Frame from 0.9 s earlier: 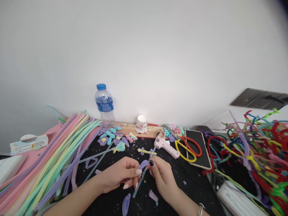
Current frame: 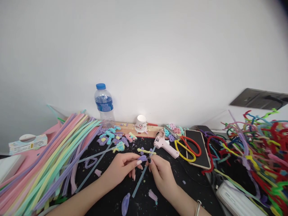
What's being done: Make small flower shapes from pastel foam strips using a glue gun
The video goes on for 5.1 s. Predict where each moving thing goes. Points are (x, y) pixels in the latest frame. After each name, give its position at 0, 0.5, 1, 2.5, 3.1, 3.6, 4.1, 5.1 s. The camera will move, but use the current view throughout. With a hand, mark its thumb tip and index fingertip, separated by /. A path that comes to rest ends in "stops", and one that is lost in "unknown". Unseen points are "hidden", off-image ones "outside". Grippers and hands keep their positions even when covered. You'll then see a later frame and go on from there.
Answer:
folded purple pipe cleaner piece: (143, 158) (144, 161) (144, 158) (139, 152) (135, 147) (134, 146) (136, 149) (136, 147)
pink hot glue gun: (163, 144) (163, 144) (163, 144) (163, 144) (164, 140) (161, 151) (159, 153) (160, 151)
left hand: (141, 160)/(144, 161) (142, 162)/(141, 172) (142, 165)/(141, 171) (137, 154)/(137, 164) (133, 148)/(135, 155) (132, 147)/(134, 156) (134, 150)/(135, 161) (134, 150)/(135, 159)
right hand: (150, 160)/(149, 169) (150, 160)/(149, 169) (153, 156)/(151, 166) (155, 163)/(149, 160) (167, 147)/(167, 138) (155, 157)/(154, 152) (154, 159)/(153, 155) (154, 156)/(158, 159)

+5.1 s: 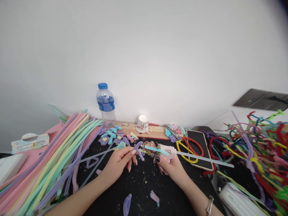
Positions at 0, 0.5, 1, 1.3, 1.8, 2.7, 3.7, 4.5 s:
folded purple pipe cleaner piece: (138, 148) (138, 148) (139, 148) (138, 148) (144, 157) (147, 162) (145, 163) (144, 163)
pink hot glue gun: (162, 152) (163, 151) (170, 146) (163, 142) (164, 146) stops
left hand: (136, 151)/(137, 160) (136, 151)/(136, 160) (136, 152)/(136, 161) (136, 151)/(137, 159) (141, 159)/(139, 171) (143, 166)/(142, 176) (143, 167)/(140, 177) (142, 165)/(143, 165)
right hand: (157, 157)/(160, 161) (157, 156)/(160, 159) (164, 150)/(163, 149) (169, 150)/(167, 139) (150, 172)/(151, 169) (156, 161)/(154, 165) (151, 161)/(144, 161) (151, 165)/(144, 161)

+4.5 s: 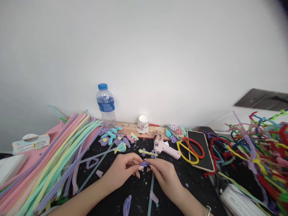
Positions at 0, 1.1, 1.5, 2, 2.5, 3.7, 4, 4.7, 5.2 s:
right hand: (151, 166)/(144, 162) (150, 165)/(148, 165) (150, 164)/(149, 166) (151, 163)/(148, 164) (153, 162)/(148, 162) (155, 163)/(148, 158) (154, 161)/(149, 156) (156, 163)/(149, 159) (156, 162)/(149, 159)

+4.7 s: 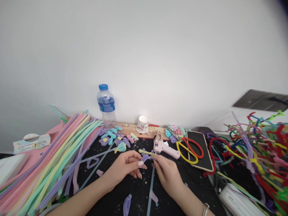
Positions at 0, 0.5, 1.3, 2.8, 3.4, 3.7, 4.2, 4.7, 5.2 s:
folded purple pipe cleaner piece: (146, 158) (145, 158) (144, 160) (136, 145) (131, 141) (131, 141) (134, 145) (135, 148) (136, 148)
scissors with red and yellow handles: (184, 146) (184, 146) (184, 146) (185, 139) (172, 152) (166, 156) (156, 166) stops
left hand: (144, 161)/(142, 161) (144, 163)/(144, 163) (145, 169)/(144, 164) (137, 153)/(132, 153) (134, 147)/(129, 148) (134, 148)/(129, 148) (136, 151)/(131, 151) (139, 154)/(133, 154) (140, 154)/(134, 155)
right hand: (155, 163)/(149, 159) (156, 162)/(149, 159) (155, 163)/(148, 160) (188, 145)/(191, 144) (168, 156)/(174, 154) (164, 162)/(168, 155) (153, 171)/(158, 165) (151, 172)/(159, 166) (150, 171)/(158, 170)

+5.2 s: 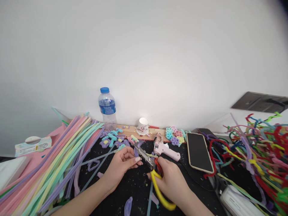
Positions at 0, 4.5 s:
folded purple pipe cleaner piece: (136, 150) (141, 166)
scissors with red and yellow handles: (155, 169) (189, 146)
left hand: (140, 156)/(134, 157) (83, 138)/(92, 140)
right hand: (151, 173)/(158, 172) (180, 146)/(177, 145)

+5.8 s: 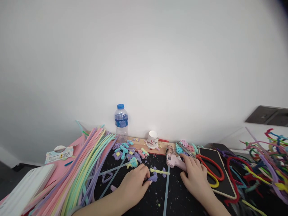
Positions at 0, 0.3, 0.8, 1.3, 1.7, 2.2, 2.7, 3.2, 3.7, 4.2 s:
folded purple pipe cleaner piece: (153, 178) (153, 179) (154, 179) (159, 181) (155, 173) (151, 165) (150, 165) (151, 166) stops
pink hot glue gun: (175, 161) (175, 161) (176, 161) (176, 161) (176, 161) (175, 161) (179, 169) (175, 172) stops
left hand: (148, 181)/(148, 180) (150, 183)/(149, 178) (148, 182)/(150, 182) (152, 183)/(154, 184) (153, 176)/(153, 174) (149, 168)/(147, 167) (149, 169)/(147, 169) (149, 170)/(147, 169) stops
right hand: (187, 170)/(180, 156) (186, 169)/(180, 155) (169, 179)/(165, 169) (165, 184)/(160, 180) (171, 177)/(168, 166) (183, 169)/(179, 157) (174, 174)/(174, 173) (172, 176)/(173, 178) (170, 178)/(172, 179) (170, 178)/(173, 180)

